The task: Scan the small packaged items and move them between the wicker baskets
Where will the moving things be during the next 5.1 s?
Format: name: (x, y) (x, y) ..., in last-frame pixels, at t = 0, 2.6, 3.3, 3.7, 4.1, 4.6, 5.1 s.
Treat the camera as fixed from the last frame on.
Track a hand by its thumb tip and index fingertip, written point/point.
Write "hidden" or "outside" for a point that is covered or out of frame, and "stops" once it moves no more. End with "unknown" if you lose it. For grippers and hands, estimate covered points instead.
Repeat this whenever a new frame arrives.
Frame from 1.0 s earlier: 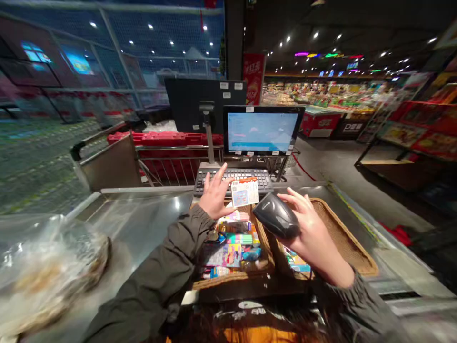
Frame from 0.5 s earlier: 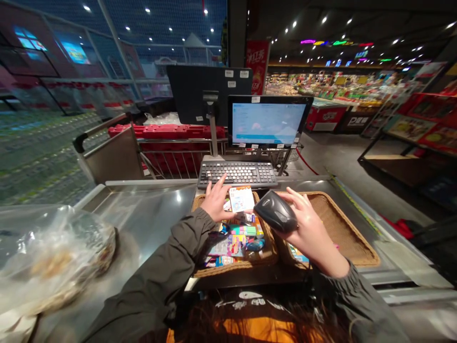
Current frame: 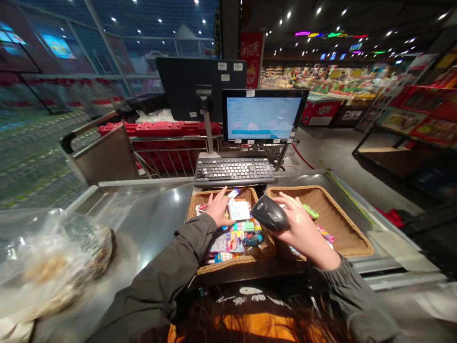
black barcode scanner: (270, 214) (352, 199) (357, 199) (353, 195) (317, 200) (292, 209) (279, 212)
blue gum pack: hidden hidden (304, 221) (301, 184) (278, 167) (257, 170) (238, 176)
left hand: (233, 223)/(232, 200) (300, 238)/(303, 228) (307, 225)/(304, 212) (295, 182)/(289, 178) (269, 171)/(266, 164) (248, 176)/(245, 168) (229, 180)/(227, 175)
right hand: (272, 227)/(268, 213) (345, 208)/(350, 195) (348, 208)/(355, 195) (345, 205)/(349, 191) (316, 209)/(313, 195) (294, 219)/(291, 203) (280, 225)/(276, 207)

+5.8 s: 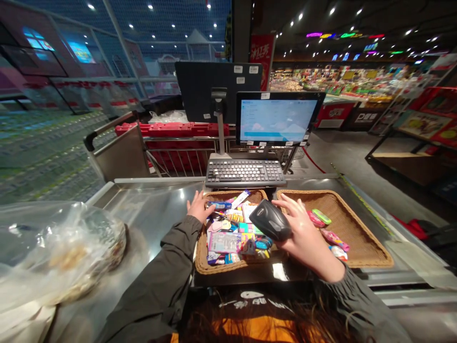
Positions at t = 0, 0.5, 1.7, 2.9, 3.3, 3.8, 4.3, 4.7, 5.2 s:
black barcode scanner: (271, 220) (293, 219) (380, 213) (375, 208) (352, 208) (317, 213) (299, 219) (297, 222) (297, 225)
clear pack of yellow candies: hidden hidden (311, 225) (311, 201) (312, 169) (279, 168) (261, 170) (251, 180) (248, 195)
left hand: (214, 206)/(211, 205) (229, 206)/(227, 195) (307, 222)/(309, 217) (304, 195)/(305, 199) (296, 165)/(295, 170) (264, 164)/(263, 170) (244, 168)/(245, 174) (237, 178)/(237, 184) (238, 191)/(240, 196)
right hand: (276, 232)/(268, 217) (294, 232)/(292, 215) (372, 222)/(376, 213) (367, 217)/(371, 205) (352, 218)/(350, 204) (319, 224)/(315, 209) (301, 232)/(296, 214) (298, 236)/(294, 218) (299, 239)/(296, 220)

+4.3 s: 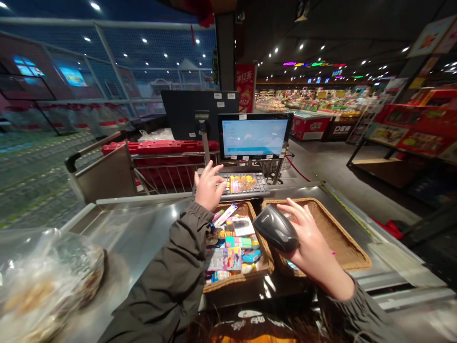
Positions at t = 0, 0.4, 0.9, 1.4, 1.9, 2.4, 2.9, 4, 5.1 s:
black barcode scanner: (276, 228) (274, 231) (276, 234) (301, 227) (343, 226) (362, 219) (356, 214) (354, 212) (343, 210)
clear pack of yellow candies: (241, 183) (234, 193) (235, 208) stops
lime green candy pack: (308, 222) (308, 222) (308, 222) (308, 222) (308, 222) (308, 222) (308, 222) (307, 239) (301, 187)
left hand: (224, 183)/(226, 188) (220, 192)/(220, 198) (223, 205)/(226, 209) (246, 209)/(247, 205) (285, 224)/(281, 218) (302, 226)/(301, 220) (307, 222)/(309, 223) (304, 237)/(314, 232) (288, 189)/(289, 186)
right hand: (277, 241)/(273, 223) (276, 245)/(271, 227) (278, 248)/(274, 230) (301, 240)/(300, 224) (337, 238)/(341, 225) (354, 227)/(360, 216) (350, 220)/(354, 211) (347, 219)/(352, 208) (339, 220)/(340, 206)

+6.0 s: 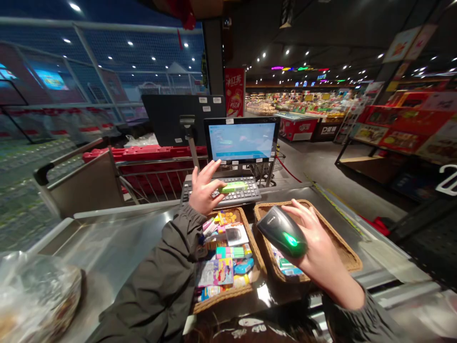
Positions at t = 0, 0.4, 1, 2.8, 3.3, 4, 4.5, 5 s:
black barcode scanner: (282, 232) (265, 238) (248, 248) (331, 225) (332, 223) (332, 225) (297, 238) (277, 254)
lime green candy pack: (233, 187) (219, 200) (200, 245) (189, 282) stops
long white sachet with blue end: (291, 235) (291, 235) (291, 235) (291, 235) (292, 227) (293, 214) (259, 213) (230, 218)
left hand: (225, 191)/(225, 188) (213, 202)/(212, 200) (196, 249)/(196, 243) unknown
right hand: (284, 241)/(277, 224) (267, 250)/(262, 233) (250, 264)/(245, 246) (328, 236)/(328, 224) (329, 233)/(329, 220) (330, 236)/(329, 222) (299, 248)/(292, 227) (280, 265)/(271, 242)

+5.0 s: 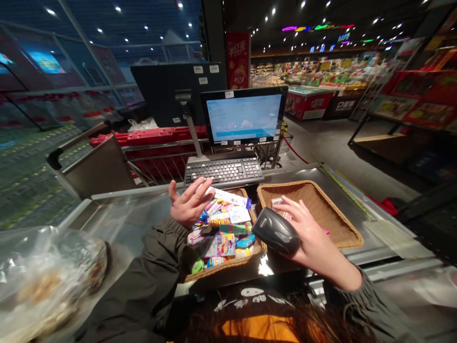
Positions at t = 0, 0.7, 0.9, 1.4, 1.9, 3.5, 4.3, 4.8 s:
black barcode scanner: (276, 231) (276, 236) (278, 237) (285, 231) (332, 216) (344, 203) (305, 205) (278, 216)
long white sachet with blue end: (230, 197) (229, 210) (231, 217) (234, 224) hidden hidden hidden (224, 236)
small pink candy box: hidden hidden hidden hidden hidden hidden (277, 176) (253, 183)
left hand: (209, 200)/(217, 195) (208, 213)/(215, 213) (213, 221)/(219, 224) (225, 241)/(228, 234) (258, 223)/(260, 215) (294, 213)/(293, 205) (257, 181)/(261, 173) unknown
right hand: (278, 241)/(270, 220) (278, 249)/(270, 228) (280, 250)/(273, 231) (285, 246)/(280, 225) (327, 228)/(329, 214) (337, 213)/(341, 197) (306, 215)/(302, 201) (279, 226)/(274, 209)

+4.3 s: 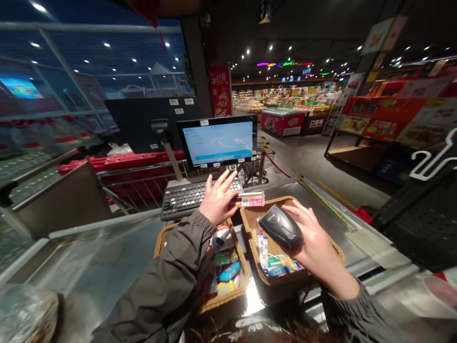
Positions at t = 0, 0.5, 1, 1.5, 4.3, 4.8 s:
black barcode scanner: (281, 228) (253, 244) (237, 251) (228, 253) (319, 221) (299, 211)
small pink candy box: (252, 199) (229, 209) (205, 220) (189, 255) hidden hidden
yellow lollipop: hidden hidden hidden hidden (290, 241) (256, 181)
right hand: (282, 239)/(278, 224) (255, 256)/(250, 236) (241, 267)/(234, 247) (230, 269)/(225, 251) (313, 232)/(315, 216) (293, 223)/(294, 204)

